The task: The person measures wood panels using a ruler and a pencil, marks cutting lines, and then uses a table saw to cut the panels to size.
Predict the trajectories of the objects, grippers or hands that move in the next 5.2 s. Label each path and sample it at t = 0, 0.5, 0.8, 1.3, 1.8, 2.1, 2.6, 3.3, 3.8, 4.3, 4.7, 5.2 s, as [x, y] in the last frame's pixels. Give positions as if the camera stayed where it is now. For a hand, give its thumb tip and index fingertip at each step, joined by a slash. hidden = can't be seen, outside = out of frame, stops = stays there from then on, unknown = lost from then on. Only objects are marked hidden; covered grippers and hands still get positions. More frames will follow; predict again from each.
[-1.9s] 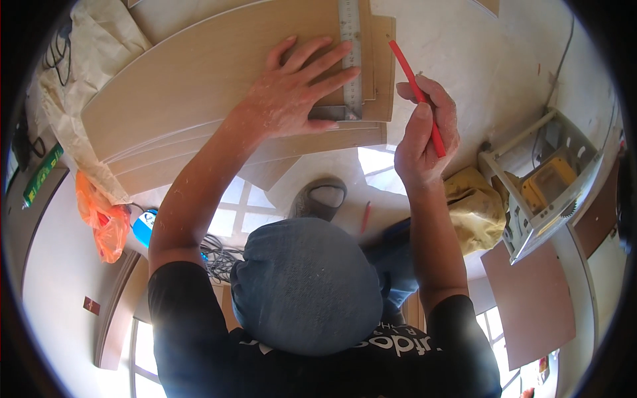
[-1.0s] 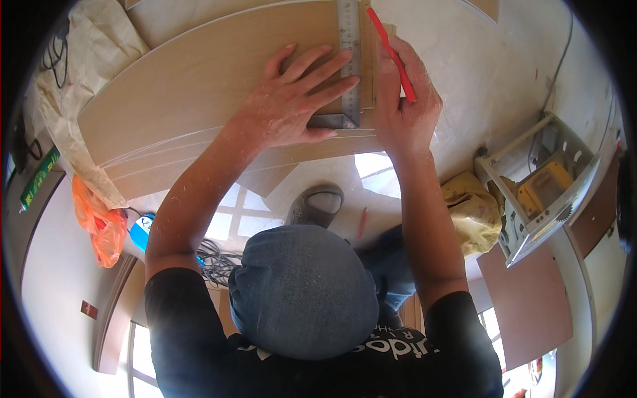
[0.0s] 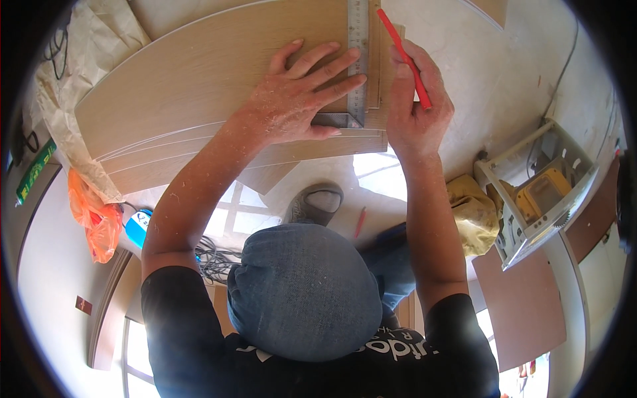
red carpenter pencil: [405, 59] [411, 66] [407, 64] [394, 50] [392, 48] [392, 108] [392, 121] [423, 191] [368, 195] stops
steel try square ruler: [357, 67] [357, 68] [355, 66] [355, 61] [356, 62] [356, 63] [353, 61] [352, 53] [380, 214] [398, 208] stops
light wood panel: [219, 70] [219, 70] [219, 70] [219, 70] [219, 70] [219, 70] [219, 70] [219, 70] [219, 70] [200, 69] [200, 62] [197, 86]
right hand: [401, 67]/[404, 46] [413, 75]/[413, 53] [404, 72]/[408, 52] [391, 57]/[394, 36] [388, 54]/[390, 35] [393, 108]/[389, 90] [396, 126]/[391, 108] [394, 220]/[415, 203] [390, 117]/[402, 93] [381, 109]/[383, 88] [432, 116]/[438, 108] [322, 140]/[355, 112]

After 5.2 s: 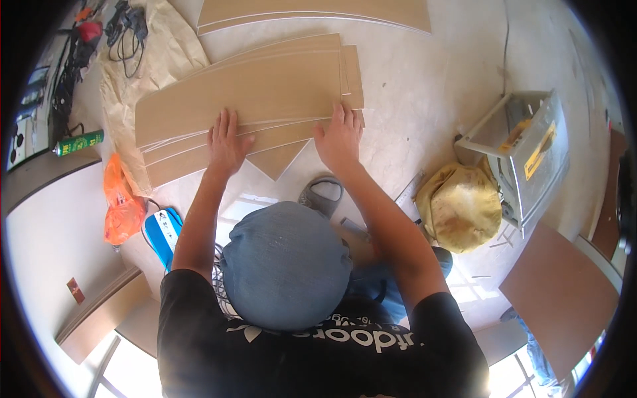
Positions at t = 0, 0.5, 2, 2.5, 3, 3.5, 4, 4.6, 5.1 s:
light wood panel: [239, 94] [250, 132] outside [429, 19] [469, 2] [498, 24] [503, 32] [506, 37] [506, 40]
left hand: [251, 137]/[233, 112] [221, 166]/[223, 164] outside outside outside [476, 0]/outside [479, 9]/[475, 5] stops
right hand: [320, 126]/[339, 102] [340, 184]/[342, 188] [545, 215]/[560, 200] [550, 124]/[544, 124] [592, 176]/[603, 173] [535, 94]/[541, 91] [537, 100]/[545, 99] stops

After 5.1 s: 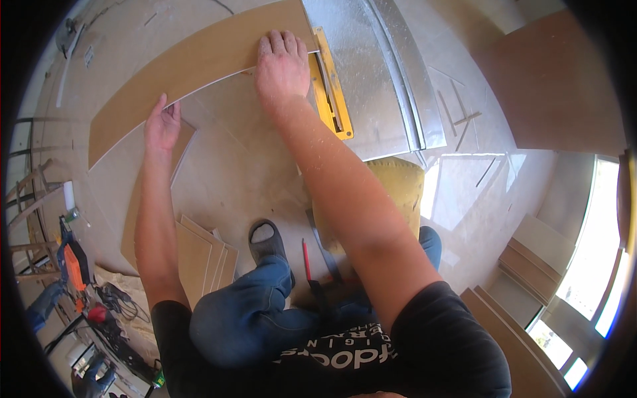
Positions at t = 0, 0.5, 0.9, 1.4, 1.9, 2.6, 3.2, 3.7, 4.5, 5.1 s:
light wood panel: [199, 62] [198, 62] [198, 62] [199, 62] [200, 62] [199, 64] [201, 67] [205, 72] [204, 78] [206, 85]
left hand: [162, 96]/[163, 90] [160, 98]/[160, 92] [159, 98]/[159, 93] [161, 99]/[159, 92] [160, 99]/[158, 93] [160, 102]/[158, 95] [161, 105]/[159, 98] [160, 111]/[161, 105] [163, 119]/[160, 112] [164, 127]/[162, 119]

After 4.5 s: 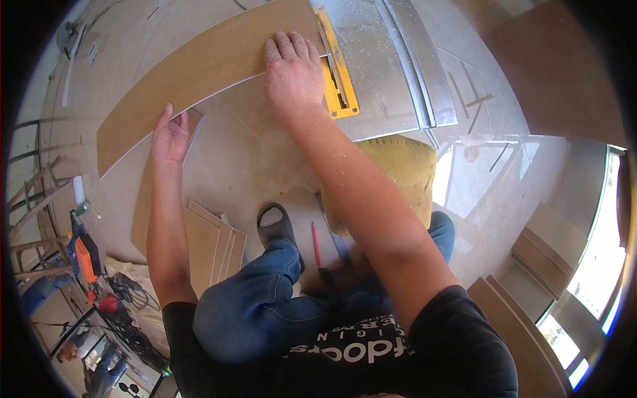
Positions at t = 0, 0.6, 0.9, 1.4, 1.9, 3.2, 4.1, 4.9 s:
light wood panel: [209, 64] [209, 70] [210, 72] [212, 79] [213, 85] [214, 92] [218, 103] [218, 106]
left hand: [168, 106]/[166, 99] [170, 114]/[168, 106] [170, 117]/[168, 108] [171, 122]/[170, 115] [171, 128]/[170, 120] [173, 137]/[171, 129] [174, 147]/[173, 136] [175, 151]/[173, 140]

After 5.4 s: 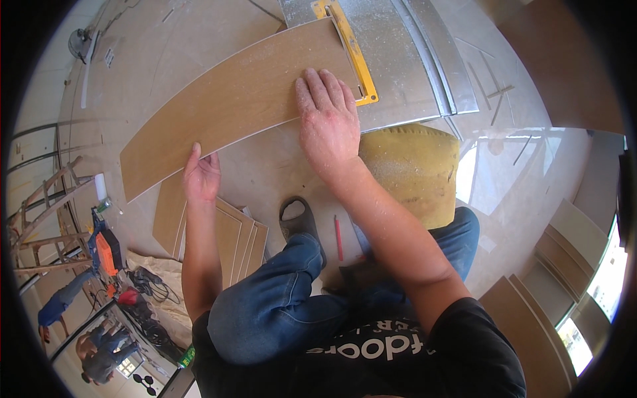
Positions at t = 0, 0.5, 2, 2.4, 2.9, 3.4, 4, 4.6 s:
light wood panel: [237, 100] [240, 98] [245, 101] [173, 197] [124, 244] [139, 200] [163, 214] [163, 214]
light wood panel: [226, 237] [226, 237] [226, 237] [226, 237] [226, 237] [226, 237] [244, 235] [235, 262]
left hand: [195, 145]/[194, 135] [196, 146]/[195, 135] [196, 151]/[195, 140] [193, 196]/[189, 185] [164, 210]/[164, 209] [192, 178]/[194, 177] [242, 209]/[224, 211] [254, 224]/[227, 227]

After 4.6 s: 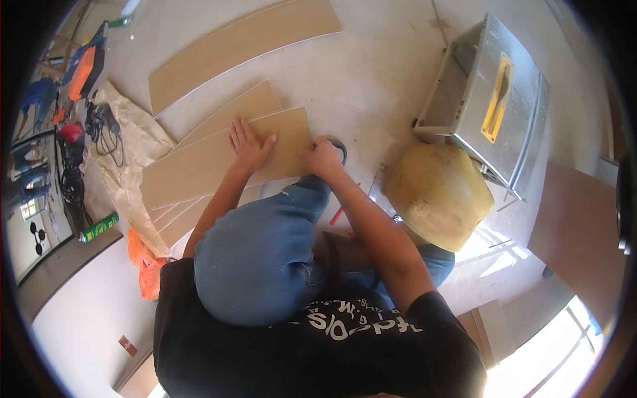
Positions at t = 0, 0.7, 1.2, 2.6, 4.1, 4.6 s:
light wood panel: [227, 159] [247, 139] [306, 20] outside stops
left hand: [273, 137]/[241, 120] [189, 164]/[198, 152] [192, 36]/[199, 28] outside stops
right hand: [304, 150]/[311, 147] [411, 131]/[419, 128] [533, 185]/[541, 190] [471, 41]/[478, 32] stops

